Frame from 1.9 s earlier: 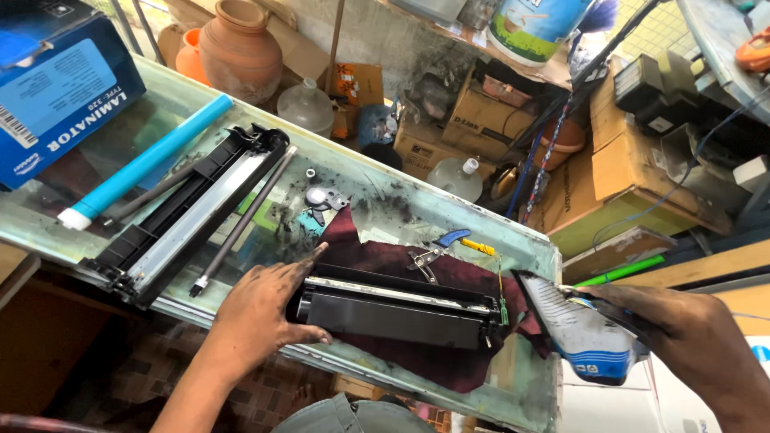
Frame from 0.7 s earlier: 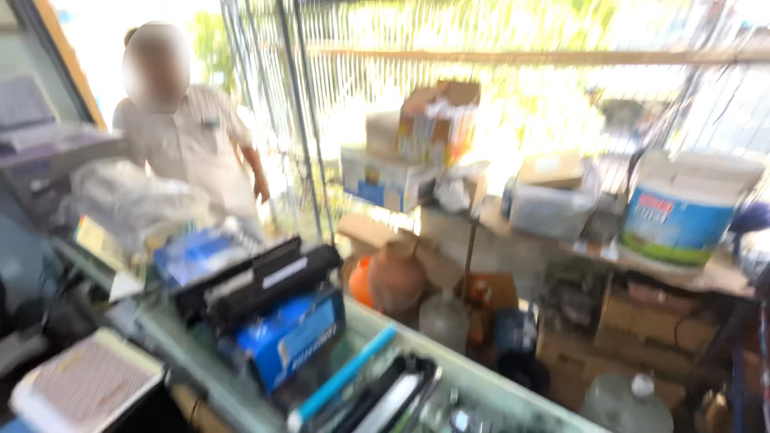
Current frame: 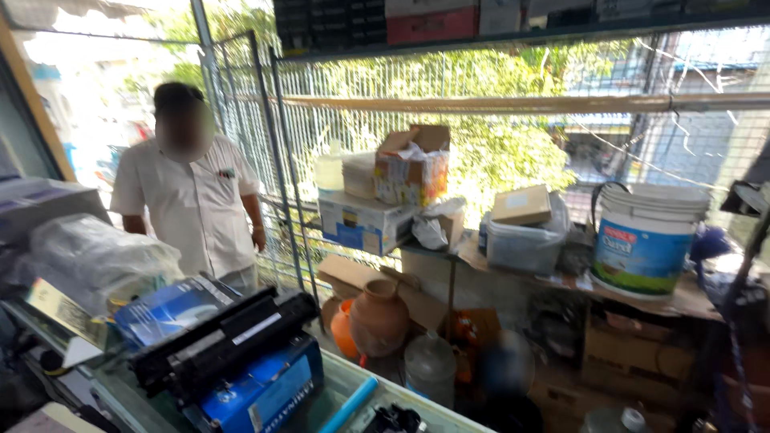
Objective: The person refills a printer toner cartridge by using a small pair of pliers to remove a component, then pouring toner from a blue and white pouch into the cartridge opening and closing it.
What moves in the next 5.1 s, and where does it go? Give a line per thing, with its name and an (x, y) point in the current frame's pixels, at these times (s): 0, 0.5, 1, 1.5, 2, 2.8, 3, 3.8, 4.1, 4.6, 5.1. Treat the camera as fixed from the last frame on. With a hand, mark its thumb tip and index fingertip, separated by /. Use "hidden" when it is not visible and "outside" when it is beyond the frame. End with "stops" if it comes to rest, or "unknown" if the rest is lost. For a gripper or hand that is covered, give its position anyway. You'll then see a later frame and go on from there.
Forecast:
right hand: (638, 401)/(632, 381) outside outside outside outside outside outside outside outside outside outside

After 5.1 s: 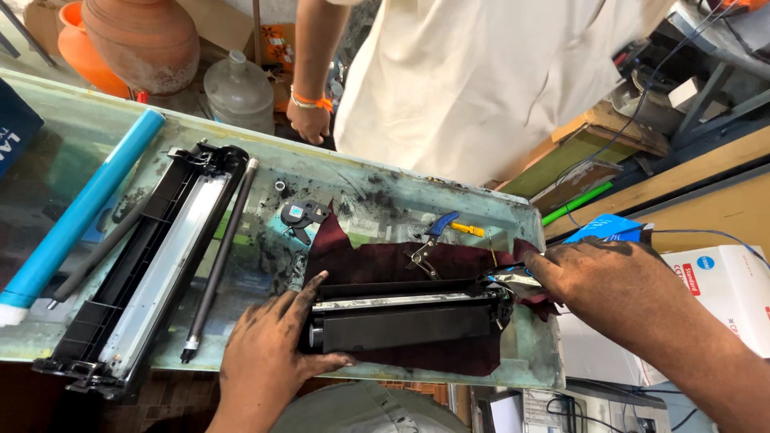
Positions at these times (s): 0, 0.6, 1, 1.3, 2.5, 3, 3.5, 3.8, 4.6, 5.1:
blue and white toner pouch: (568, 255) (562, 254) (558, 251) (553, 249) (530, 258) (528, 287) (549, 320) (563, 325) (596, 253) (558, 282)
left hand: (347, 368)/(318, 262) (352, 368)/(319, 266) (354, 370)/(319, 265) (354, 367)/(318, 266) (348, 363)/(314, 263) (345, 361)/(317, 262) (339, 353)/(318, 265) (340, 348)/(317, 263) stops
right hand: (565, 277)/(538, 260) (560, 279)/(531, 261) (555, 279)/(526, 260) (529, 293)/(525, 260) (526, 286)/(490, 253) (553, 295)/(529, 262) (574, 323)/(583, 311) (589, 328)/(600, 327) (613, 271)/(608, 254) (587, 300)/(563, 263)

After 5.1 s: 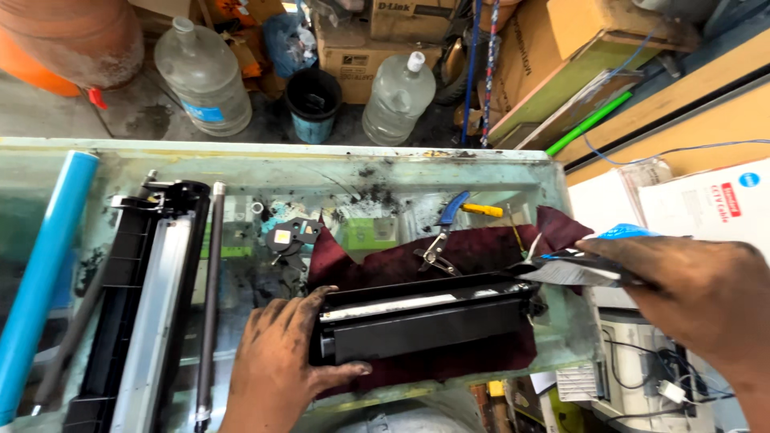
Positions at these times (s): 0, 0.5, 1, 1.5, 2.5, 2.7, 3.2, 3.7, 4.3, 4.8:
blue and white toner pouch: (590, 262) (618, 256) (617, 251) (612, 248) (602, 242) (600, 242) (593, 241) (582, 239) (570, 234) (559, 232)
black toner cartridge hopper: (425, 320) (423, 316) (418, 320) (417, 319) (409, 321) (409, 320) (408, 319) (405, 320) (400, 319) (396, 318)
right hand: (626, 279)/(594, 241) (637, 276)/(599, 250) (626, 274)/(591, 245) (616, 271)/(581, 247) (597, 270)/(563, 243) (598, 269)/(555, 243) (588, 269)/(557, 256) (571, 271)/(544, 253) (550, 279)/(530, 258) (524, 288)/(514, 249)

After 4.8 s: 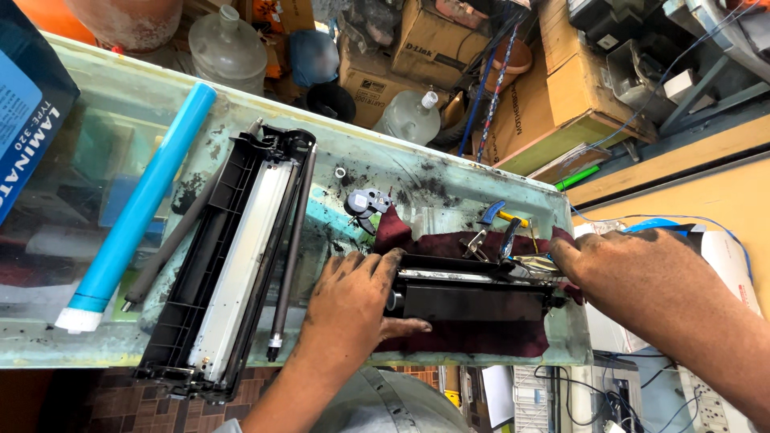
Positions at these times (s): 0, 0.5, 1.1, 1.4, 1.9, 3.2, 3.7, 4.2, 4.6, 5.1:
blue and white toner pouch: (620, 238) (605, 234) (591, 229) (586, 226) (576, 223) (546, 223) (536, 222) (527, 217) (520, 216) (520, 221)
right hand: (582, 281)/(575, 249) (577, 274)/(566, 247) (569, 271)/(540, 230) (566, 261)/(532, 228) (553, 252)/(523, 228) (534, 257)/(499, 225) (527, 250)/(495, 222) (515, 250)/(489, 226) (508, 250)/(478, 223) (513, 253)/(478, 222)

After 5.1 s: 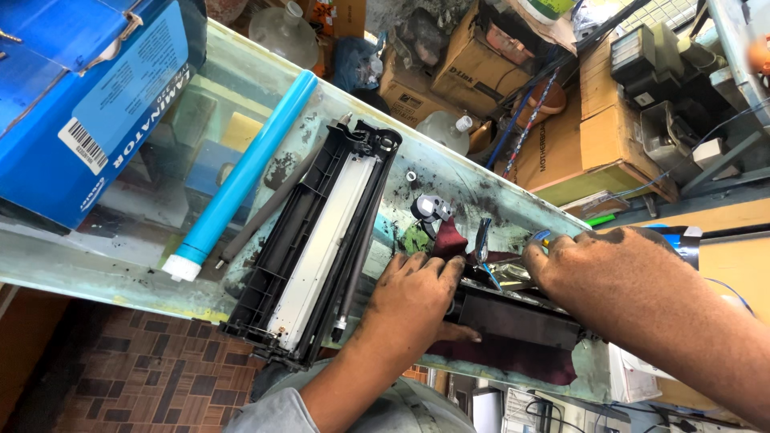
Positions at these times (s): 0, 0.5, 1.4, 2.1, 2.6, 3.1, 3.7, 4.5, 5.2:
blue and white toner pouch: (596, 253) (599, 254) (614, 259) (621, 260) (630, 266) (640, 270) (648, 273) (662, 282) (676, 287)
right hand: (584, 282)/(549, 247) (590, 287)/(550, 247) (600, 289)/(565, 254) (611, 289)/(572, 255) (615, 291)/(594, 266) (619, 297)/(591, 260) (616, 311)/(600, 268) (624, 312)/(624, 285) (651, 301)/(641, 287)

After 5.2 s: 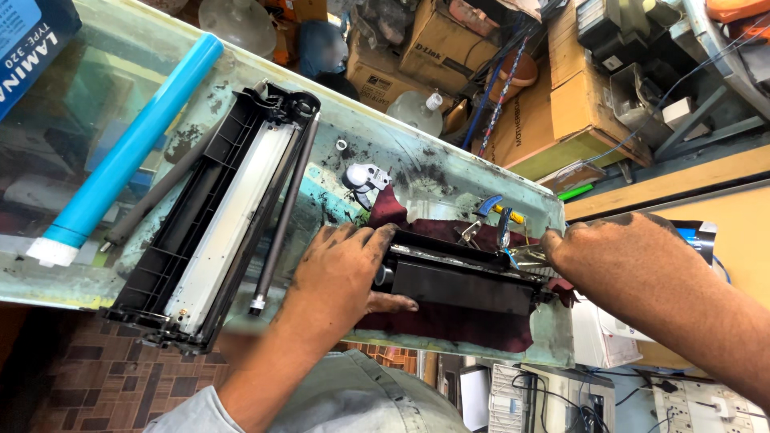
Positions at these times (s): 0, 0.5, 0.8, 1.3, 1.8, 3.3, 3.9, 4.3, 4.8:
blue and white toner pouch: (608, 244) (615, 246) (621, 250) (629, 250) (633, 252) (631, 249) (621, 247) (616, 248) (614, 247)
right hand: (583, 260)/(575, 248) (594, 260)/(582, 247) (606, 262)/(590, 254) (611, 264)/(591, 249) (615, 265)/(602, 253) (619, 262)/(612, 258) (605, 259)/(601, 259) (596, 256)/(588, 253) (595, 257)/(589, 253)

